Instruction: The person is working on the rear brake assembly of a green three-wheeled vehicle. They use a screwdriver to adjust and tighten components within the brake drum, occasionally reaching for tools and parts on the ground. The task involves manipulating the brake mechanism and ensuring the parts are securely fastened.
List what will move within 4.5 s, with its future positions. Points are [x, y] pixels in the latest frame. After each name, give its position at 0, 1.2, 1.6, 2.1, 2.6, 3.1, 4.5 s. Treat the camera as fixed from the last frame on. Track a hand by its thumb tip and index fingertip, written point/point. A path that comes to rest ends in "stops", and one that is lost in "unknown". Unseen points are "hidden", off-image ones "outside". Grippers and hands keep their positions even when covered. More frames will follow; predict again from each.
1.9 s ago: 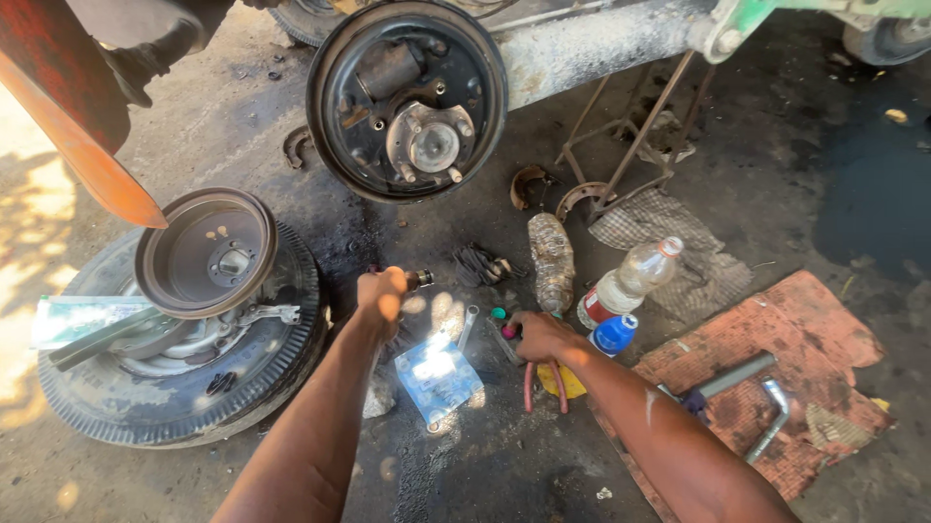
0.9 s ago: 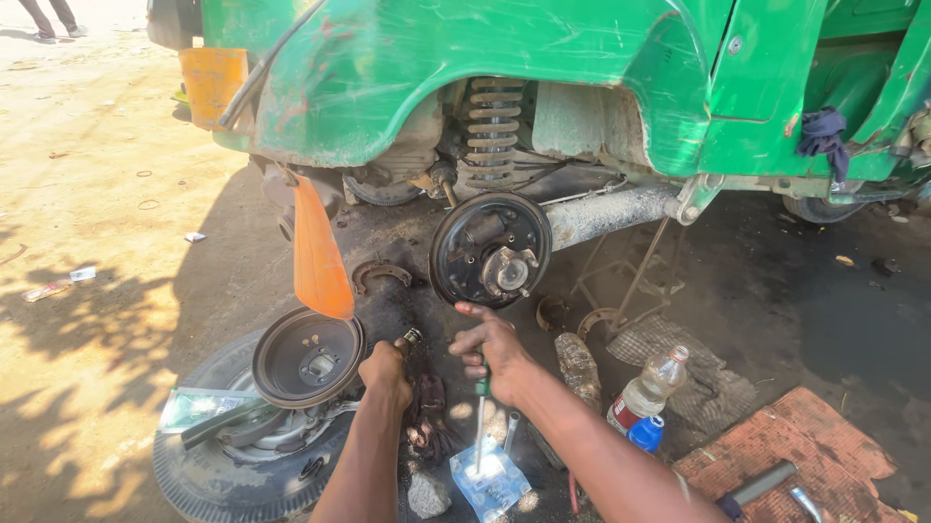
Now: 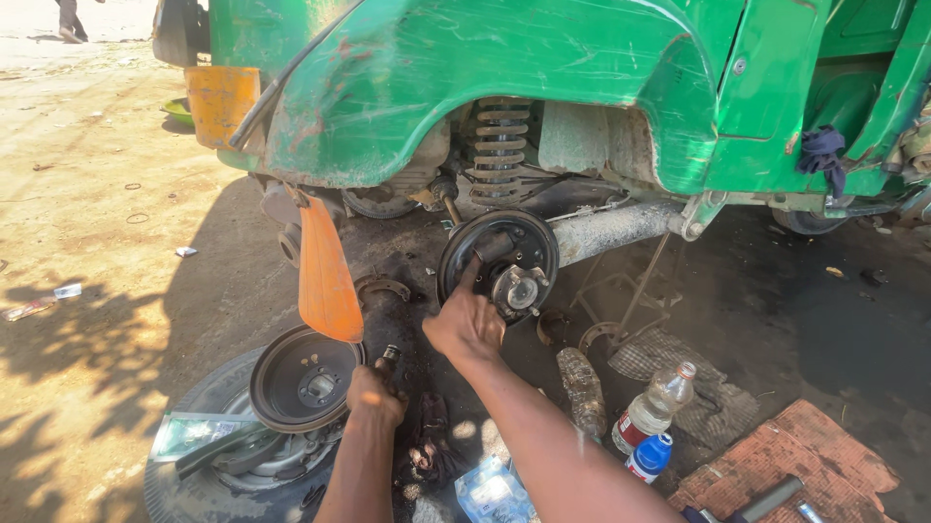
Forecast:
green-handled screwdriver: hidden [396, 289] [438, 266] [423, 284] [486, 272] [550, 260] [576, 457]
small metal brake piston: [388, 357] [395, 367] [385, 377] [394, 375] [396, 382] [397, 367] [460, 423]
left hand: [376, 370]/[376, 364] [381, 377]/[385, 377] [367, 382]/[367, 386] [384, 378]/[378, 394] [386, 385]/[382, 389] [385, 371]/[385, 380] [459, 422]/[446, 429]
right hand: [437, 325]/[490, 256] [439, 255]/[451, 255] [491, 255]/[493, 273] [474, 258]/[483, 265] [443, 324]/[465, 289] [501, 284]/[481, 256] [525, 491]/[508, 474]

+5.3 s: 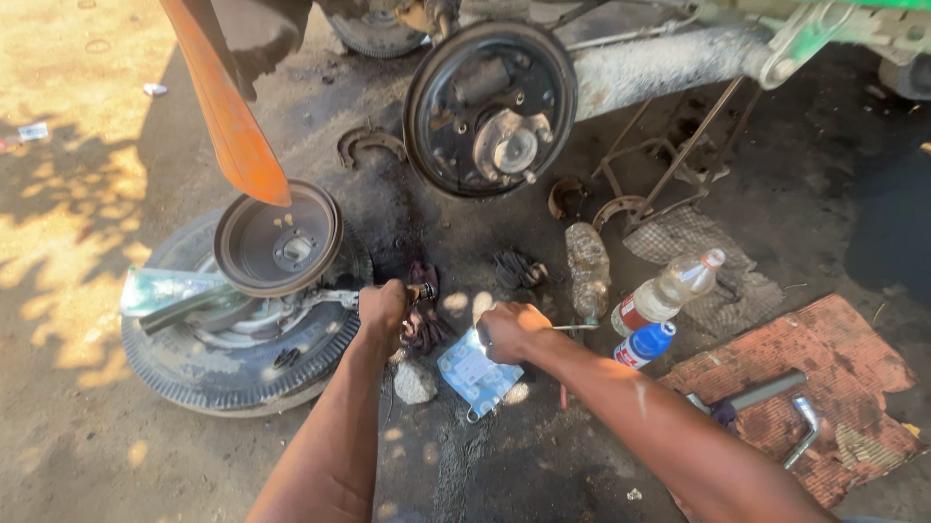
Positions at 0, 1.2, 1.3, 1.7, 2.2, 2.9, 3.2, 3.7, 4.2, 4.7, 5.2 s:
green-handled screwdriver: [560, 328] [520, 125] [526, 121] [550, 123] [572, 127] [566, 140] hidden hidden hidden [590, 162] hidden
small metal brake piston: [420, 292] [371, 195] [372, 198] [382, 150] [422, 106] [435, 112] [438, 111] [440, 108] [443, 110] stops
left hand: [402, 290]/[415, 297] [344, 203]/[368, 200] [346, 203]/[368, 199] [348, 154]/[355, 150] [395, 109]/[393, 115] [411, 116]/[402, 126] [423, 113]/[421, 126] [428, 113]/[426, 117] [440, 119]/[428, 113] [443, 117]/[431, 111] [437, 115]/[438, 112]
right hand: [498, 350]/[488, 342] [430, 157]/[434, 142] [434, 151]/[440, 139] [452, 124]/[446, 101] [462, 137]/[446, 80] [457, 128]/[441, 82] [467, 129]/[453, 59] [468, 121]/[499, 46] [474, 120]/[519, 33] [472, 118]/[517, 28] [484, 119]/[517, 28]

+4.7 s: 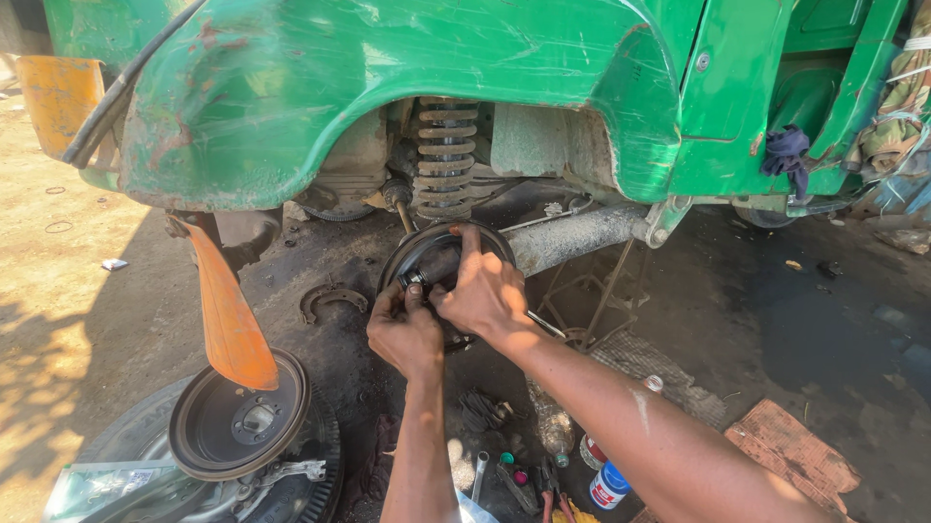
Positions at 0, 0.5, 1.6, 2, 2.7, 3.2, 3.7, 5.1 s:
green-handled screwdriver: [537, 320] hidden hidden [505, 302] [493, 291] [501, 288] [551, 326] [333, 387]
left hand: [412, 289]/[400, 283] [405, 287]/[406, 284] [402, 298]/[381, 298] [408, 306]/[386, 304] [415, 294]/[395, 305] stops
right hand: [437, 293]/[465, 224] [446, 291]/[465, 223] [390, 300]/[450, 215] [393, 295]/[443, 216] [399, 295]/[430, 224] [394, 294]/[430, 219] [520, 277]/[514, 229] [338, 400]/[342, 385]

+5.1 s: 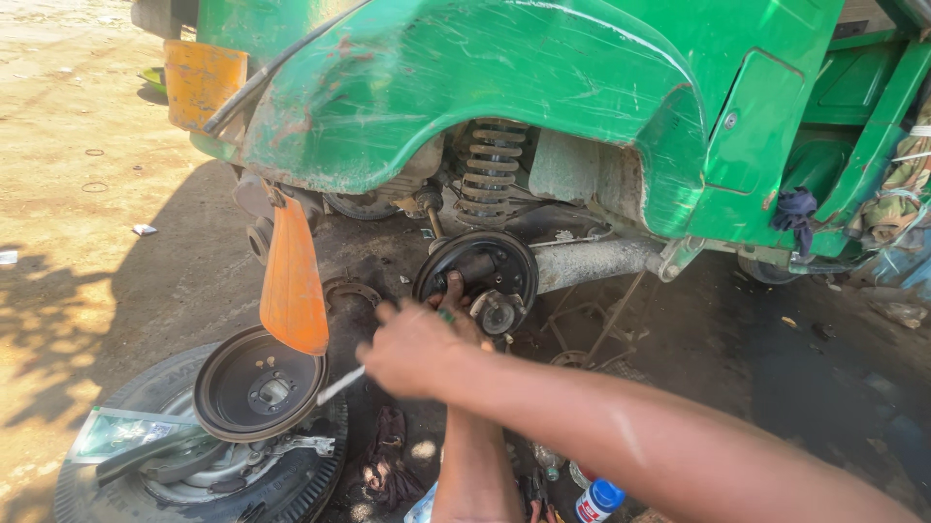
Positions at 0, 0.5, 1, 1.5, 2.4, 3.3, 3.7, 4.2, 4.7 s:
green-handled screwdriver: [381, 357] [354, 324] [375, 318] [327, 349] [369, 330] [501, 269] [500, 280] [485, 275] [490, 271]
left hand: [447, 281]/[437, 295] [445, 279]/[436, 298] [436, 280]/[427, 302] [434, 281]/[431, 301] [445, 278]/[446, 289] [409, 306]/[411, 299] [395, 288]/[410, 294] [399, 279]/[423, 288] [418, 278]/[435, 297]
right hand: [386, 369]/[388, 358] [361, 364]/[365, 355] [364, 356]/[351, 355] [346, 358]/[326, 356] [375, 348]/[362, 345] [438, 294]/[505, 228] [434, 293]/[496, 230] [444, 289]/[491, 229] [436, 284]/[488, 234]

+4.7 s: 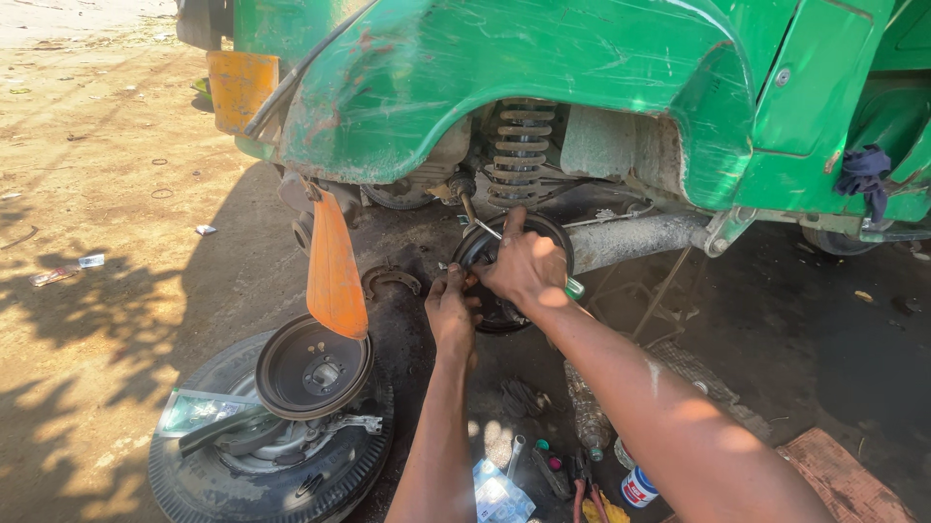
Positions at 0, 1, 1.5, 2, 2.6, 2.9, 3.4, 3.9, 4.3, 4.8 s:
green-handled screwdriver: [525, 254] [553, 263] [647, 346] [727, 493] [690, 464] [626, 438] [615, 435] [614, 445] [608, 430] [601, 410]
dark purple rag: hidden outside outside outside [642, 471] [612, 457] [602, 426] [598, 392] [573, 398] [586, 422]
left hand: [454, 264]/[471, 281] [442, 269]/[462, 287] [576, 369]/[557, 385] [625, 449]/[619, 466] [621, 441]/[629, 452] [588, 423]/[599, 426] [570, 377]/[587, 389] [594, 380]/[595, 383] [540, 384]/[531, 389] [563, 398]/[575, 397]
right hand: [471, 268]/[523, 216] [491, 271]/[544, 224] [592, 330]/[611, 306] outside/[684, 498] [652, 457]/[661, 469] [613, 439]/[601, 418] [582, 396]/[587, 413] [576, 403]/[574, 404] [563, 416]/[573, 418] [570, 400]/[566, 394]

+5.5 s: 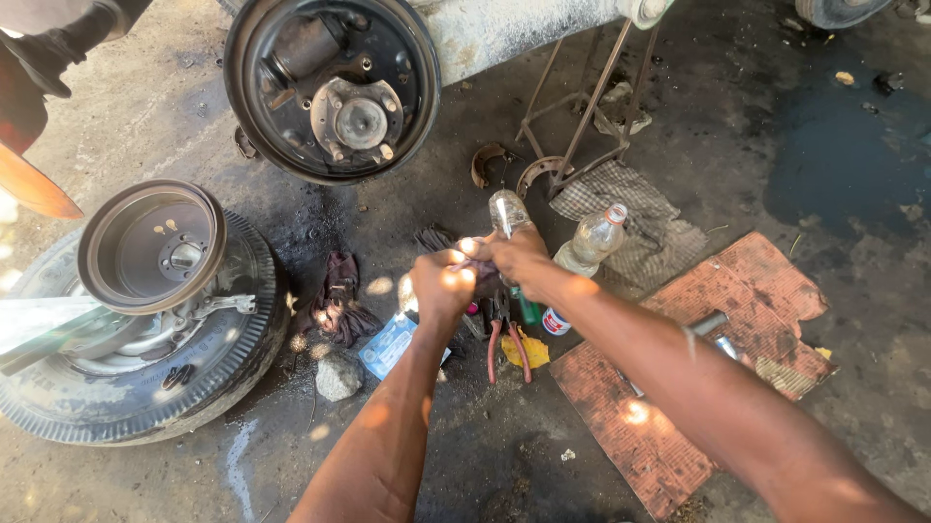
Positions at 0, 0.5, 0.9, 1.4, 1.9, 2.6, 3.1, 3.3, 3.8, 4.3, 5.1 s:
green-handled screwdriver: [521, 293] [548, 277] [603, 241] [349, 26] [322, 79] [320, 78] [320, 76] [325, 72] [330, 84] [321, 93] [330, 68]
dark purple rag: [486, 276] [506, 292] [636, 392] hidden hidden hidden hidden hidden hidden hidden hidden
left hand: [465, 271]/[470, 265] [477, 276]/[479, 262] [345, 211]/[351, 209] [274, 149]/[248, 120] [276, 151]/[264, 122] [286, 139]/[276, 91] [297, 149]/[276, 95] [288, 145]/[283, 101] [274, 136]/[278, 101] [289, 147]/[291, 110] [290, 144]/[292, 104]
right hand: [474, 250]/[481, 253] [508, 275]/[505, 284] [584, 268]/[589, 262] [250, 86]/outside [246, 103]/outside [267, 100]/outside [266, 101]/[288, 1] [282, 90]/outside [283, 90]/[293, 9] [279, 103]/[272, 12] [260, 117]/[276, 52]

